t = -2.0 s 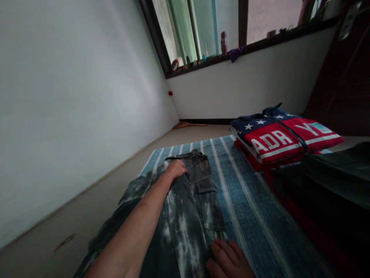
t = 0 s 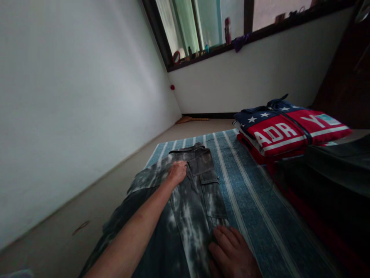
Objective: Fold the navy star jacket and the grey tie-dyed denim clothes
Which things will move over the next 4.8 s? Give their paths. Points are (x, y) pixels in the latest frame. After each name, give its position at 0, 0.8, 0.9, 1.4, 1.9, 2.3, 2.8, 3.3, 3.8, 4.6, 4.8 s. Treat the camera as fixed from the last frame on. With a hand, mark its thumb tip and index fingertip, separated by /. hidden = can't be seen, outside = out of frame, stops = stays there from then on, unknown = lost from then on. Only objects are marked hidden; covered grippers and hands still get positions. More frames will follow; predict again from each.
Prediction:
grey tie-dyed denim jacket: (171, 212) (170, 223) (170, 224) (168, 236) (167, 232) (174, 223) (172, 226) (171, 228) (165, 242) (170, 267) (169, 266)
left hand: (186, 166)/(187, 166) (197, 170)/(188, 164) (199, 173)/(191, 166) (206, 185)/(194, 176) (214, 198)/(197, 183) (216, 198)/(200, 184) (217, 198)/(200, 183) (217, 198)/(201, 184) (210, 203)/(198, 190) (212, 254)/(201, 227) (213, 252)/(200, 226)
right hand: (208, 255)/(209, 248) (215, 255)/(209, 253) (215, 256)/(209, 254) (215, 256)/(211, 256) (214, 252)/(216, 249) (216, 248)/(219, 244) (209, 266)/(214, 260) (209, 269)/(215, 263) (209, 273)/(214, 273) outside outside

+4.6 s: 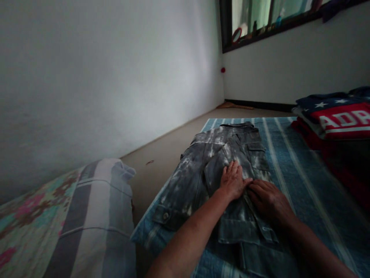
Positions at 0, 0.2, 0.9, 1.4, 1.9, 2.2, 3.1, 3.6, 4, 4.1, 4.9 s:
left hand: (249, 178)/(241, 167) (250, 178)/(241, 167) (248, 177)/(239, 163) (249, 178)/(239, 165) (250, 176)/(240, 164) (250, 176)/(240, 163) (212, 224)/(232, 210) (209, 227)/(228, 211) (212, 227)/(228, 214) (212, 228)/(227, 214) (221, 239)/(230, 221)
right hand: (250, 192)/(247, 190) (250, 192)/(246, 189) (249, 192)/(244, 189) (249, 195)/(246, 190) (250, 193)/(248, 189) (251, 190)/(248, 189) (255, 187)/(251, 187) (278, 220)/(263, 212) (271, 231)/(264, 226) (272, 230)/(265, 226) (277, 231)/(271, 222)

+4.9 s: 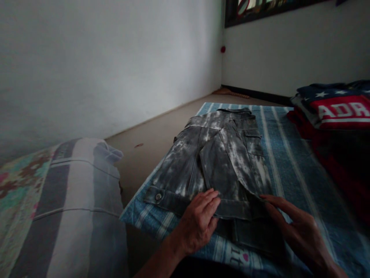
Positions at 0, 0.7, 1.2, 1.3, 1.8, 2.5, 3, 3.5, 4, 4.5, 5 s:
left hand: (213, 217)/(222, 202) (222, 214)/(222, 200) (227, 215)/(227, 205) (227, 215)/(227, 206) (229, 220)/(228, 205) (231, 206)/(233, 210) (228, 199)/(232, 202) (222, 190)/(224, 199) (222, 190)/(225, 196) (230, 206)/(236, 203) (229, 210)/(237, 211)
right hand: (266, 209)/(261, 201) (267, 201)/(260, 197) (262, 210)/(258, 205) (262, 212)/(257, 206) (253, 214)/(249, 206) (257, 213)/(252, 206) (260, 207)/(253, 200) (260, 207)/(255, 201) (257, 207)/(255, 200) (254, 210)/(248, 196) (259, 209)/(249, 207)

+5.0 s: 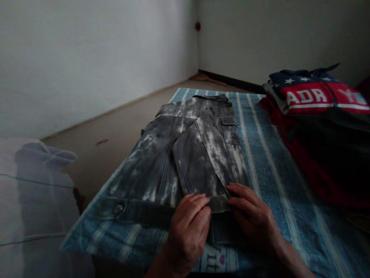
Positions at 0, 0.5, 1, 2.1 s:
left hand: (205, 214)/(215, 214) (214, 217)/(223, 216) (213, 217)/(222, 215) (217, 217)/(225, 216)
right hand: (237, 205)/(228, 205) (236, 206)/(228, 206) (236, 205)/(231, 201) (245, 196)/(246, 205)

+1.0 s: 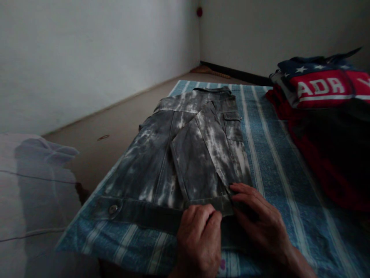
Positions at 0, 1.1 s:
right hand: (238, 207)/(232, 203) (248, 198)/(249, 207)

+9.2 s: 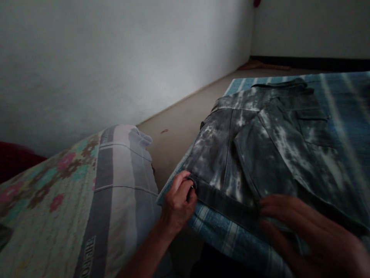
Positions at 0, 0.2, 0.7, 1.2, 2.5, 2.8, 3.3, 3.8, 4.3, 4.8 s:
grey tie-dyed denim jacket: (260, 151) (259, 151) (258, 147) (259, 145) (260, 145) (260, 145) (260, 145) (259, 143) (258, 142) (256, 144)
left hand: (190, 187)/(196, 187) (190, 188)/(196, 185) (196, 184)/(201, 183) (199, 182)/(203, 181) (199, 181)/(203, 181) (198, 180)/(202, 180) (199, 182)/(208, 179) (198, 184)/(204, 185) (198, 184)/(205, 185) (200, 182)/(207, 183)
right hand: (251, 223)/(244, 221) (200, 192)/(199, 194) (200, 176)/(202, 180) (206, 173)/(205, 173) (208, 171)/(206, 171) (208, 171)/(206, 171) (202, 180)/(205, 173) (205, 181)/(205, 173) (204, 179)/(206, 171) (206, 177)/(209, 169)

